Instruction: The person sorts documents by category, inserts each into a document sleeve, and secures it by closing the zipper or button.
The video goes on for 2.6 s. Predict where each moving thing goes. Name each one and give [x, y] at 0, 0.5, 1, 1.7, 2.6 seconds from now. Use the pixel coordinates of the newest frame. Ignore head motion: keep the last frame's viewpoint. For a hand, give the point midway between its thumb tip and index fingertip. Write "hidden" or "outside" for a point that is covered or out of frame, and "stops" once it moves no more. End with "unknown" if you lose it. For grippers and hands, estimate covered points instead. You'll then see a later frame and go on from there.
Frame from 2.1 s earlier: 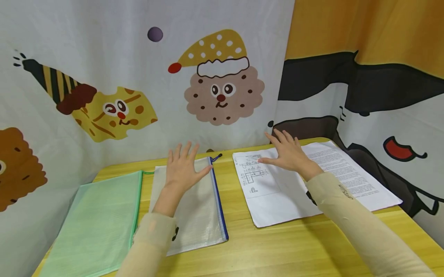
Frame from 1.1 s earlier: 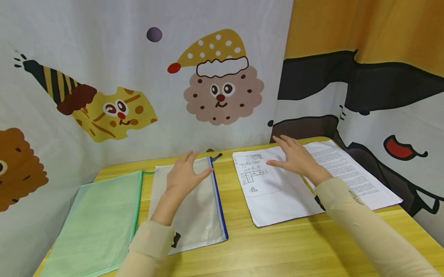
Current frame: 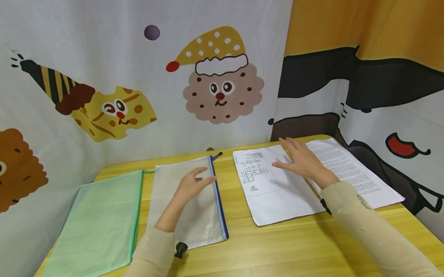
clear document pouch with blue zipper: [190, 207] [190, 207] [190, 207] [177, 197] [171, 197]
left hand: [212, 173] [214, 177] [220, 187] [216, 194] [210, 195]
right hand: [278, 152] [279, 153] [279, 153] [279, 153] [313, 144]

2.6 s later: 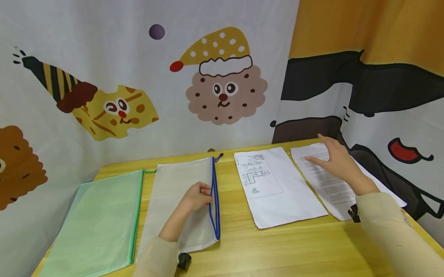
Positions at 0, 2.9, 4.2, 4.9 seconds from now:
white printed text document: [337, 183] [341, 175] [345, 151] [337, 148]
right hand: [316, 147] [384, 177] [392, 150] [383, 149]

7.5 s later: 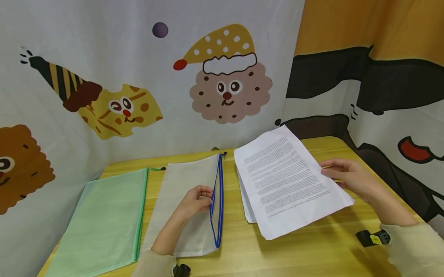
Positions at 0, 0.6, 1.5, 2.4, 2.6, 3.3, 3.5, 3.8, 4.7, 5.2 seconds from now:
white printed text document: [285, 180] [275, 190] [269, 197] [257, 192] [254, 190] [247, 190] [245, 190] [243, 190] [237, 194] [233, 196]
right hand: [320, 170] [309, 175] [302, 177] [288, 178] [285, 179] [279, 181] [277, 181] [274, 182] [268, 188] [262, 190]

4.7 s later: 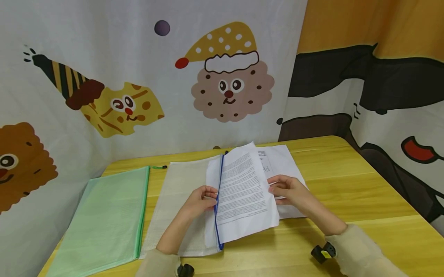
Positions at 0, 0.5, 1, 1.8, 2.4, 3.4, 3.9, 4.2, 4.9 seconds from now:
white printed text document: [239, 193] [234, 195] [229, 197] [221, 199] [208, 209] [199, 214] [183, 199] stops
right hand: [269, 187] [263, 189] [256, 192] [244, 197] [238, 198] [224, 199] [218, 202] [218, 200] [228, 170]

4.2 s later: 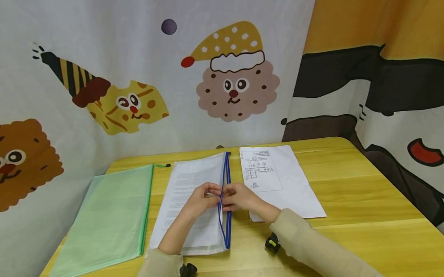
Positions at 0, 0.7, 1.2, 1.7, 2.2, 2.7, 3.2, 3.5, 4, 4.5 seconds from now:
left hand: [221, 195] [220, 196] [222, 196] [221, 198] [220, 200] [230, 184] [236, 170] [236, 170] [233, 171] [233, 175]
right hand: [221, 200] [231, 169] [228, 151] [229, 153] [232, 153] [233, 154] stops

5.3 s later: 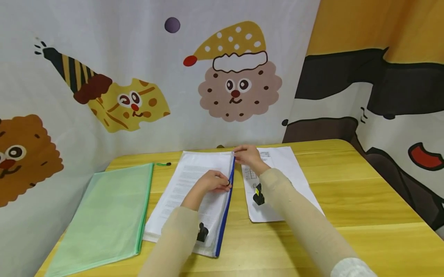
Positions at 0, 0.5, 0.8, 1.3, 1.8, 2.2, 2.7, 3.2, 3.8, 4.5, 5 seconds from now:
clear document pouch with blue zipper: [188, 194] [197, 205] [192, 190] [194, 195] [194, 197] stops
white printed text document: [188, 192] [189, 187] [192, 188] [194, 192] stops
left hand: [230, 183] [227, 194] [225, 202] [222, 216] [217, 228] [208, 246] [191, 273] [194, 254] [182, 222] [141, 193] [144, 202]
right hand: [235, 152] [234, 151] [235, 152] [236, 151] [237, 151] [239, 151] [241, 150] [241, 151] [249, 157] [272, 161] [286, 162]

